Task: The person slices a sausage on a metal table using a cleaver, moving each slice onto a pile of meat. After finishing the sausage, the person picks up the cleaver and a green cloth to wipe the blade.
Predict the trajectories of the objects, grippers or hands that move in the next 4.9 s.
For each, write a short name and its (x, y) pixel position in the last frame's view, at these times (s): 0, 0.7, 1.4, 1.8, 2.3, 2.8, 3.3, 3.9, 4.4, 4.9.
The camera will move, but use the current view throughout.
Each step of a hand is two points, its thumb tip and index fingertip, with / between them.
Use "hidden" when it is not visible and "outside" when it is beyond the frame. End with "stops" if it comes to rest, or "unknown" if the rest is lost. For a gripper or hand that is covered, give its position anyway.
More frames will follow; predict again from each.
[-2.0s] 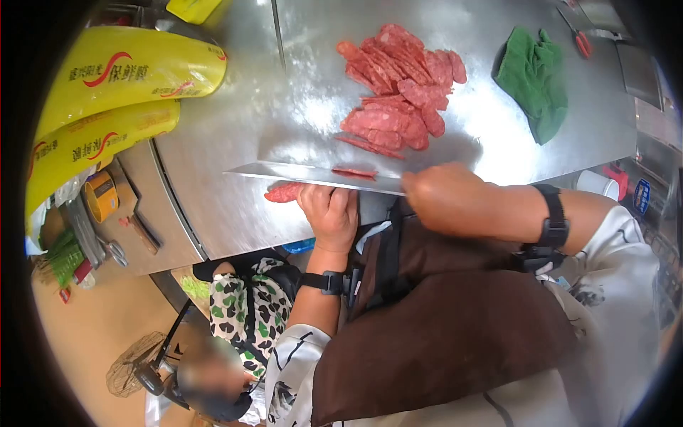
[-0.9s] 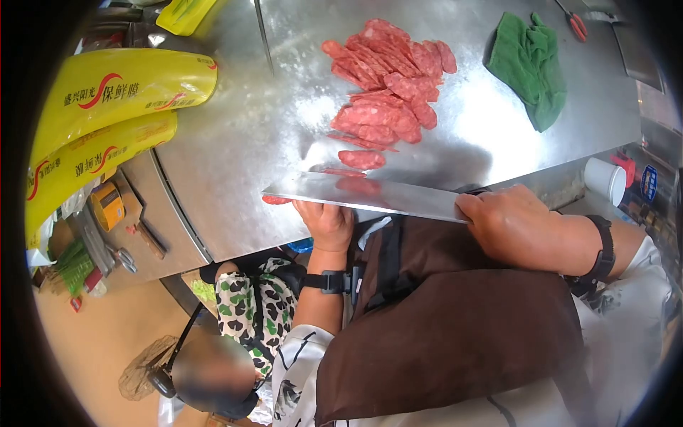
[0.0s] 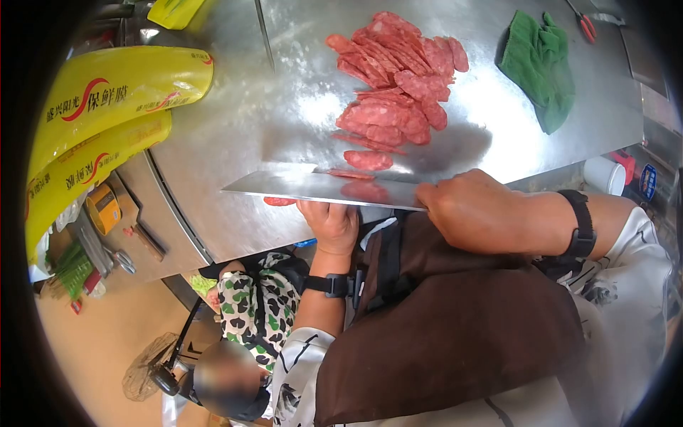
steel cleaver: (331, 189) (349, 185) (358, 195) (367, 201) (333, 189) (310, 181) (358, 183) (376, 149) (374, 182) (385, 200)
red sausage: (288, 201) (290, 197) (289, 200) (285, 203) (286, 199) (289, 197) (294, 194) (300, 193) (305, 188) (293, 195)
right hand: (440, 215)/(440, 208) (452, 208)/(451, 203) (468, 223)/(470, 220) (478, 235)/(476, 226) (446, 222)/(443, 215) (410, 203)/(412, 198) (449, 207)/(456, 207) (462, 193)/(471, 195) (474, 213)/(474, 207) (489, 236)/(489, 229)

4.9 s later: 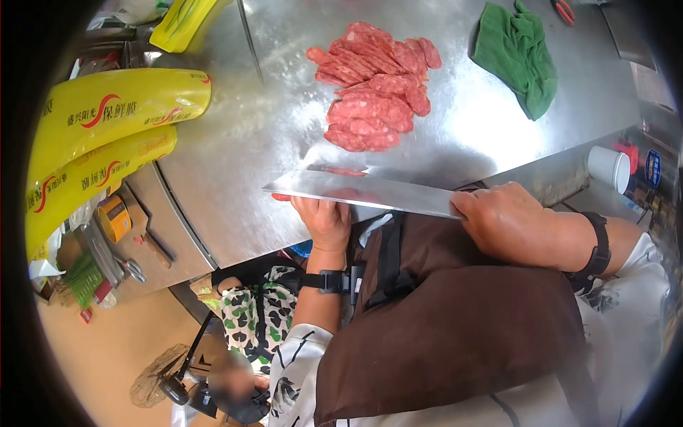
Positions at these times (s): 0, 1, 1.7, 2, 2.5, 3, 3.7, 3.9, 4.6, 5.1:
steel cleaver: (365, 192) (332, 180) (305, 176) (346, 152) (358, 195) (346, 191) (314, 181) (326, 183) (340, 163) (350, 196)
red sausage: (284, 196) (288, 193) (292, 190) (309, 182) (337, 176) (338, 175) (284, 196) (283, 196) (310, 185) (335, 178)
right hand: (472, 220)/(472, 213) (433, 199)/(433, 195) (401, 187)/(407, 183) (442, 182)/(447, 181) (469, 221)/(467, 213) (459, 216)/(457, 206) (407, 196)/(413, 193) (421, 200)/(426, 197) (442, 188)/(443, 185) (461, 221)/(458, 211)

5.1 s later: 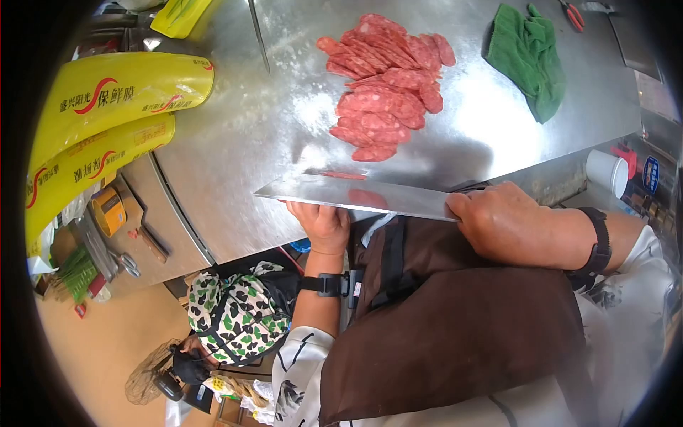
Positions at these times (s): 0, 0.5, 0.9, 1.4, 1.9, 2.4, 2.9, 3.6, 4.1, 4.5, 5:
steel cleaver: (357, 194) (328, 190) (333, 188) (318, 182) (359, 154) (360, 199) (346, 195) (315, 189) (294, 189) (357, 172) (368, 134)
red sausage: (339, 175) (283, 199) (284, 197) (285, 196) (314, 184) (338, 178) (338, 178) (286, 202) (287, 201) (298, 186) (340, 168)
left hand: (339, 197)/(335, 181) (343, 194)/(337, 182) (338, 194)/(337, 183) (338, 192)/(335, 182) (339, 189)/(338, 183) (335, 200)/(333, 183) (344, 195)/(337, 185) (339, 196)/(336, 182) (338, 191)/(334, 181) (350, 181)/(346, 175) (360, 181)/(360, 172)
right hand: (472, 224)/(469, 214) (436, 214)/(437, 209) (446, 214)/(445, 210) (416, 197)/(419, 193) (459, 186)/(456, 178) (473, 221)/(470, 212) (455, 217)/(456, 211) (415, 202)/(415, 196) (393, 203)/(391, 196) (455, 191)/(462, 188) (458, 174)/(465, 170)

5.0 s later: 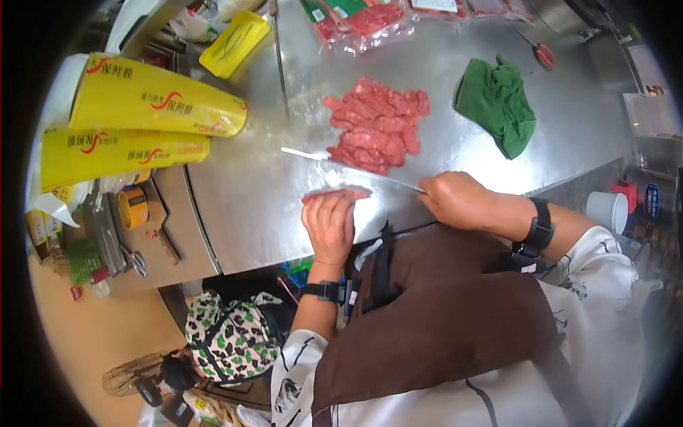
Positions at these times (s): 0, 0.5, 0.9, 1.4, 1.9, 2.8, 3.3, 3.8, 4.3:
steel cleaver: (354, 169) (359, 201) (362, 201) (364, 203) (360, 201) (344, 194) (341, 197) (348, 188) (365, 206)
red sausage: (333, 195) (349, 190) (352, 194) (354, 194) (354, 193) (304, 202) (305, 201) (332, 195) (350, 194)
right hand: (422, 198)/(430, 197) (442, 216)/(445, 214) (452, 223)/(450, 216) (454, 225)/(451, 218) (450, 225)/(448, 218) (433, 218)/(433, 216) (421, 217)/(422, 214) (423, 207)/(429, 207) (450, 228)/(450, 225)

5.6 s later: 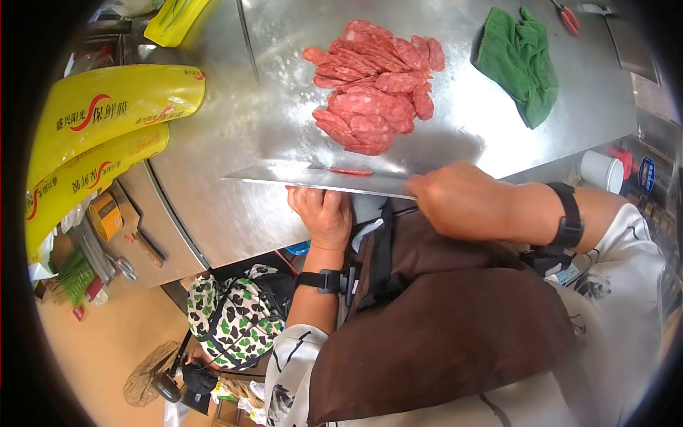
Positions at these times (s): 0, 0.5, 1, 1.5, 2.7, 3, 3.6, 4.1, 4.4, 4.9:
steel cleaver: (326, 179) (315, 176) (323, 173) (360, 143) (327, 190) (339, 189) (304, 181) (307, 172) (337, 178) (360, 199)
red sausage: (290, 188) (290, 185) (309, 179) (324, 177) (342, 173) (341, 173) (291, 191) (316, 180) (317, 180) (334, 176)
right hand: (429, 199)/(434, 199) (417, 195)/(420, 192) (421, 195)/(428, 192) (448, 191)/(452, 189) (434, 214)/(432, 209) (444, 215)/(445, 211) (406, 198)/(405, 193) (411, 189)/(418, 187) (442, 202)/(446, 199) (472, 229)/(469, 219)

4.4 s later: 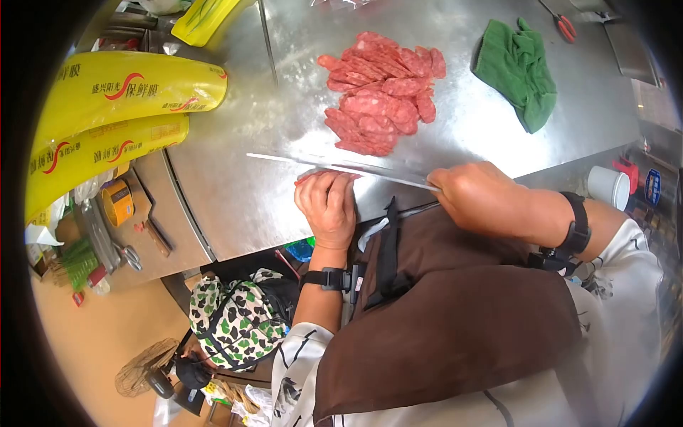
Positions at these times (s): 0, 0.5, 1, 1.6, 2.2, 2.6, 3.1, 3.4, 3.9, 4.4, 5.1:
steel cleaver: (345, 170) (366, 190) (363, 188) (339, 182) (303, 175) (341, 172) (350, 169) (357, 194) (358, 194) (356, 192) (330, 185)
red sausage: (327, 174) (342, 173) (343, 174) (342, 174) (336, 177) (332, 179) (332, 178) (342, 174) stops
left hand: (350, 184)/(347, 176) (344, 192)/(339, 179) (345, 190)/(340, 177) (343, 191)/(342, 178) (343, 189)/(339, 178) (347, 185)/(342, 178) (342, 192)/(337, 182) stops
right hand: (442, 194)/(446, 192) (471, 220)/(468, 211) (469, 218)/(464, 208) (442, 209)/(442, 207) (396, 192)/(398, 186) (436, 187)/(437, 186) (449, 192)/(447, 187) (460, 213)/(461, 209) (462, 223)/(460, 217) (461, 220)/(458, 213) (427, 203)/(426, 200)

